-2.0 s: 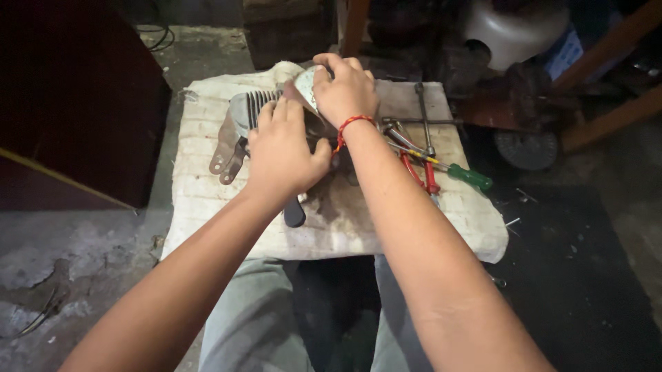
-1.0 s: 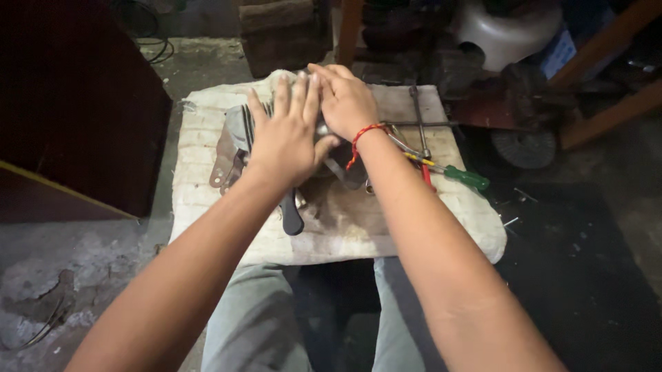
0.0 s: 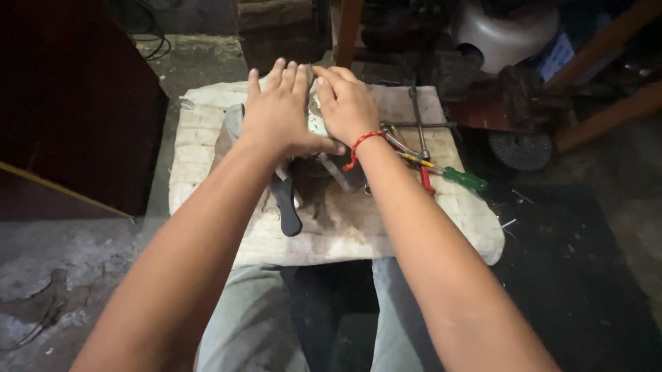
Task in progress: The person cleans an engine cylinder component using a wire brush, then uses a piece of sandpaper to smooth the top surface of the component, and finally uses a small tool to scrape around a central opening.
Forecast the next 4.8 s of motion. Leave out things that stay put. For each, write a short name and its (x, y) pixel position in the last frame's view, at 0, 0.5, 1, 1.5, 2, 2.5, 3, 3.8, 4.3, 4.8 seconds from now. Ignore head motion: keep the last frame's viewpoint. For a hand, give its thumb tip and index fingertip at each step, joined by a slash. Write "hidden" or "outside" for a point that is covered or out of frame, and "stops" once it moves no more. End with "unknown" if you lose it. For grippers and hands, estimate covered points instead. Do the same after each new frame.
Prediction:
brown sandpaper piece: (304, 76) (302, 76) (302, 71) (303, 79) (302, 75) (306, 79) (300, 78) (305, 105) (298, 89) (299, 87)
left hand: (340, 155)/(298, 65) (335, 152)/(294, 68) (332, 157)/(295, 68) (329, 161)/(293, 74) (327, 161)/(298, 72) (323, 161)/(301, 76) (316, 152)/(296, 72) (317, 191)/(303, 104) (311, 188)/(304, 95) (313, 154)/(299, 112)

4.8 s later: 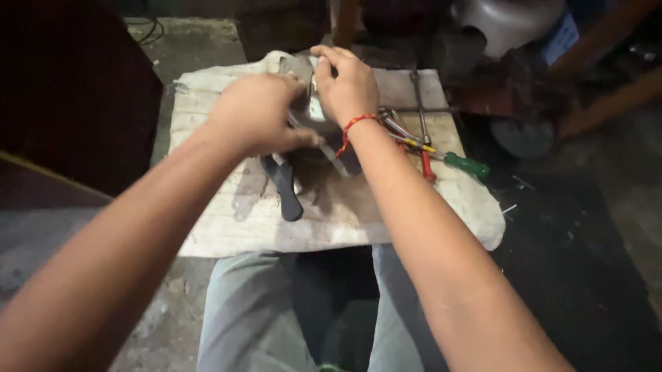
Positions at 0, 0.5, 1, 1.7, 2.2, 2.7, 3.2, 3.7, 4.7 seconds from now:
brown sandpaper piece: (295, 69) (299, 81) (304, 98) (298, 94) (297, 71) (293, 79) (294, 79) (287, 72) (289, 72)
left hand: (311, 139)/(296, 96) (306, 111)/(301, 71) (328, 158)/(300, 85) (319, 178)/(294, 80) (319, 166)/(293, 72) (316, 168)/(294, 79) (307, 167)/(294, 78) (304, 155)/(292, 72) (307, 156)/(296, 72)

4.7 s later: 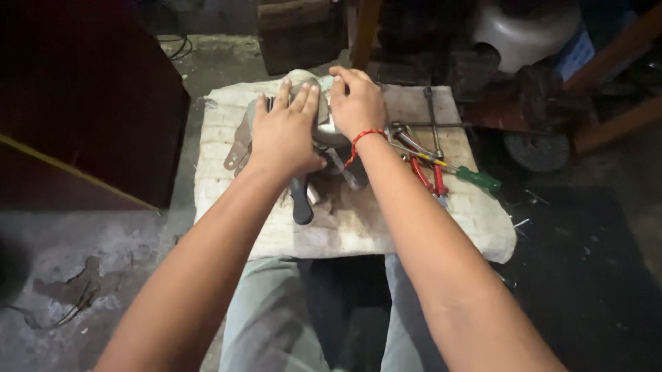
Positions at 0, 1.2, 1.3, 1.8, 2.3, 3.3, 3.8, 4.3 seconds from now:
brown sandpaper piece: (305, 88) (306, 99) (308, 104) (315, 105) (313, 102) (310, 96) (304, 91) (306, 86)
left hand: (318, 166)/(311, 87) (315, 137)/(308, 101) (313, 136)/(312, 103) (321, 185)/(317, 107) (316, 194)/(315, 101) (309, 176)/(314, 96) (309, 171)/(312, 92) (313, 163)/(314, 87)

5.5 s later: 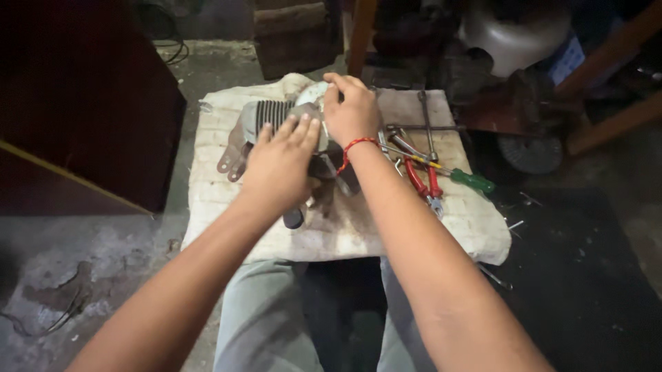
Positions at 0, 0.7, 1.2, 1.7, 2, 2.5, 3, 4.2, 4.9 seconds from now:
brown sandpaper piece: (306, 114) (308, 116) (295, 77) (309, 75) (312, 73) (339, 91) (323, 120) hidden (323, 119)
left hand: (314, 180)/(312, 113) (298, 155)/(311, 127) (280, 74)/(290, 66) (300, 77)/(303, 69) (299, 80)/(303, 69) (317, 81)/(319, 76) (312, 80)/(316, 72) (325, 153)/(306, 77) (321, 149)/(305, 78)
right hand: (332, 83)/(327, 76) (332, 82)/(326, 75) (328, 90)/(318, 60) (323, 92)/(323, 62) (320, 82)/(323, 68) (355, 99)/(367, 91) (340, 138)/(326, 117) (308, 121)/(300, 118) (326, 133)/(318, 129)

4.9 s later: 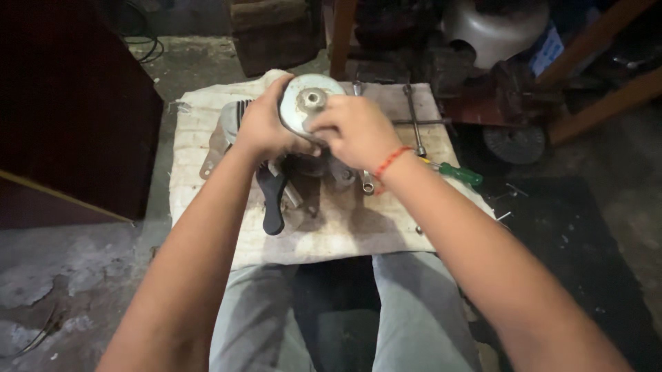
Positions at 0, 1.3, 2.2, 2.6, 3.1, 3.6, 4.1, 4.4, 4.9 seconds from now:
brown sandpaper piece: (313, 122) hidden (321, 119) (323, 117) (322, 119) (321, 119) (321, 116) (297, 114) (306, 110)
right hand: (317, 135)/(309, 131) (294, 123)/(286, 122) (326, 137)/(313, 131) (327, 138)/(316, 132) (332, 139)/(317, 131) (330, 137)/(318, 132) (329, 142)/(316, 136) (303, 120)/(292, 115) (317, 128)/(306, 127)

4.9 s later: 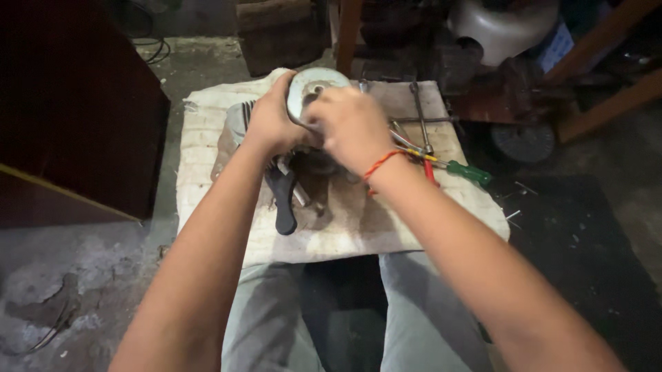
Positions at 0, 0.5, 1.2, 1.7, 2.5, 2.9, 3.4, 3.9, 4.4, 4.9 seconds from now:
brown sandpaper piece: (310, 102) (302, 105) (307, 106) (313, 110) (326, 116) (300, 115) (297, 110) (360, 122) (369, 116) (329, 102)
left hand: (318, 141)/(295, 72) (313, 135)/(293, 71) (322, 149)/(290, 72) (324, 150)/(293, 71) (321, 152)/(290, 73) (315, 143)/(290, 71) (316, 139)/(291, 73) (322, 148)/(292, 71) (322, 121)/(298, 63) (310, 69)/(305, 75)
right hand: (322, 121)/(311, 119) (314, 124)/(300, 121) (318, 118)/(304, 115) (315, 118)/(306, 113) (347, 168)/(316, 125) (314, 149)/(292, 116) (306, 166)/(288, 109) (343, 141)/(358, 98) (364, 119)/(369, 100) (310, 140)/(330, 86)

